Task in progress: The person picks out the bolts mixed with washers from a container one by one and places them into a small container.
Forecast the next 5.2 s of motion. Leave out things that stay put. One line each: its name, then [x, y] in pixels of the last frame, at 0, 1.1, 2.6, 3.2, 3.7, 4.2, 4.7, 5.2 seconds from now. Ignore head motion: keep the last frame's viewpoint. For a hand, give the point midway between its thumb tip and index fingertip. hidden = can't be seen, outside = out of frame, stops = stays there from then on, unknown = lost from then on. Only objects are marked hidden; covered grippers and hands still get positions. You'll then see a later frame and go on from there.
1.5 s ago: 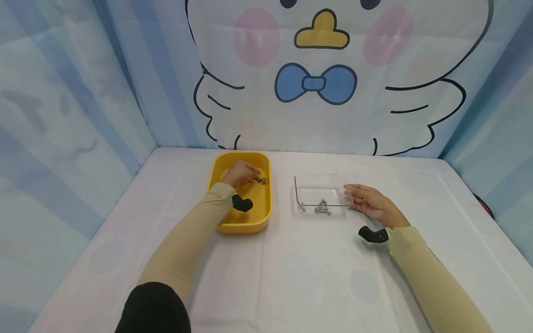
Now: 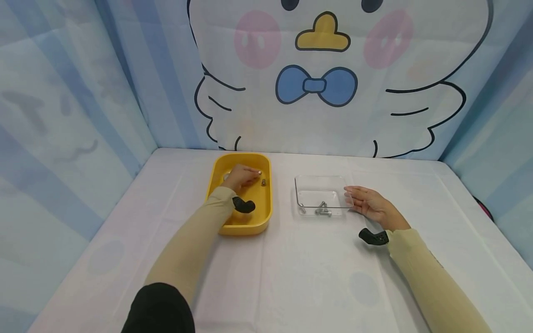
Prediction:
small silver bolt: [259, 173] [261, 166] [303, 176] [311, 181] [312, 184] [316, 187] [309, 199] [309, 199]
left hand: [262, 173] [261, 164] [303, 175] [311, 180] [311, 182] [311, 183] [311, 183] [310, 177]

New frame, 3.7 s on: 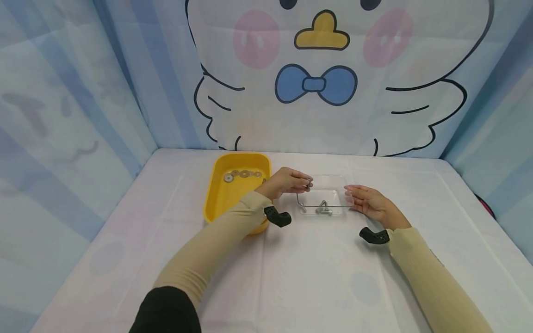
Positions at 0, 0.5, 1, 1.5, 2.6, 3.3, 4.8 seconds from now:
small silver bolt: [310, 185] [314, 188] [304, 200] stops
left hand: [311, 181] [311, 183] [311, 182] [310, 176] [270, 165] [261, 173] [269, 178]

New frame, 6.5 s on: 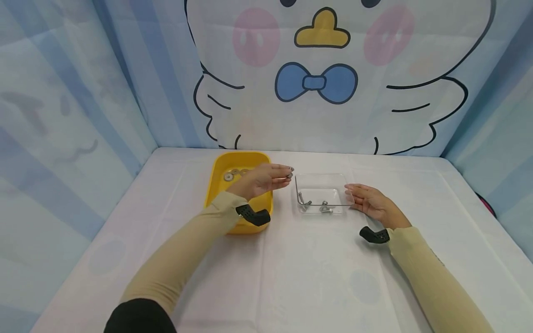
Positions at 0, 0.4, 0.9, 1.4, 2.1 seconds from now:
short silver bolt: [291, 175] [299, 183] [312, 188] [316, 194] [317, 195]
left hand: [292, 171] [301, 179] [314, 186] [318, 192] [319, 192]

